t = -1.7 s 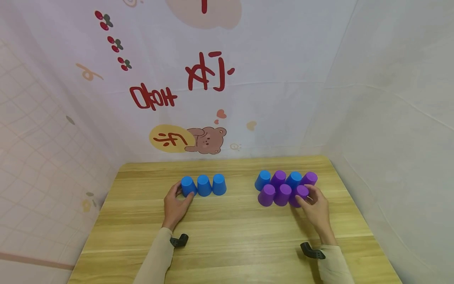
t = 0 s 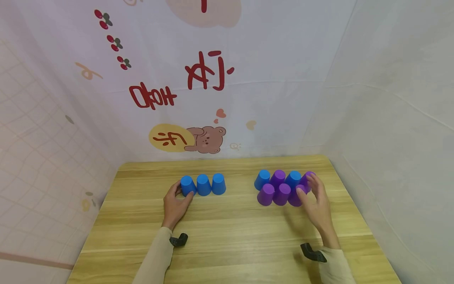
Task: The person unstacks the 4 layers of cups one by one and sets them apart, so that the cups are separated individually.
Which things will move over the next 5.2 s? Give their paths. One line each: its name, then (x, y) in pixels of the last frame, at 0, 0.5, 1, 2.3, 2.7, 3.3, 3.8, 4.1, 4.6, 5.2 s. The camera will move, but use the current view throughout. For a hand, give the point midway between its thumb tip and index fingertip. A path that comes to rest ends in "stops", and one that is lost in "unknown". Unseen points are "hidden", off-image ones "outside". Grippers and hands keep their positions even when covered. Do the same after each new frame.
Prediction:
blue plastic cup: (219, 184) (219, 184) (219, 184) (219, 184) (219, 184) (219, 183) (219, 184) (219, 184) (221, 182) (230, 175)
right hand: (306, 183) (289, 177) (261, 176) (219, 178) (217, 178) (215, 180) (217, 179) (217, 180) (219, 178) (230, 173)

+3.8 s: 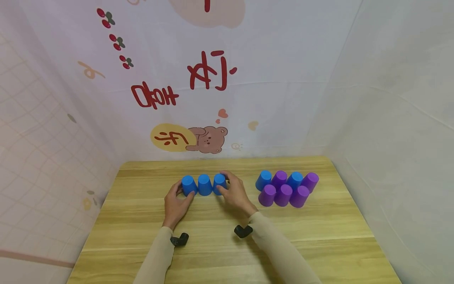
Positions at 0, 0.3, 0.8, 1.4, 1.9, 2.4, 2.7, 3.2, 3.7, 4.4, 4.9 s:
blue plastic cup: (220, 184) (221, 184) (223, 182) (232, 175) (255, 171) (284, 174) (297, 177) (317, 185) (326, 189) (320, 196) (317, 197)
right hand: (218, 179) (218, 180) (221, 178) (232, 173) (257, 170) (287, 173) (302, 176) (323, 183) (332, 187) (326, 193) (321, 194)

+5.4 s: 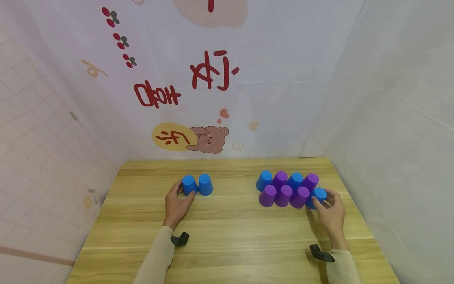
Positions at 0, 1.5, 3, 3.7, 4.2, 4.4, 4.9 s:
right hand: (321, 195) (308, 181) (231, 174) (220, 168) (210, 173) (207, 175) (204, 179)

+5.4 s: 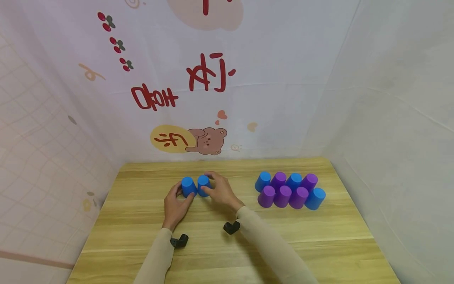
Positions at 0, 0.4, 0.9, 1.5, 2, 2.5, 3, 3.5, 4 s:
blue plastic cup: (204, 185) (204, 185) (207, 186) (212, 186) (222, 191) (239, 199) (262, 205) (291, 214) (311, 214)
right hand: (202, 181) (202, 182) (205, 181) (210, 183) (221, 190) (241, 198) (268, 204) (299, 212) (319, 213)

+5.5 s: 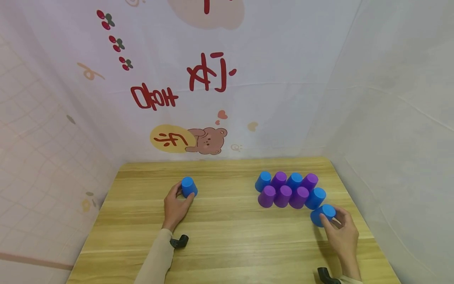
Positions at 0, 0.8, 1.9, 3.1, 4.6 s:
blue plastic cup: (189, 187) (190, 187) (257, 215) (299, 218) (306, 215)
left hand: (187, 189) (189, 188) (259, 216) (302, 219) (307, 217)

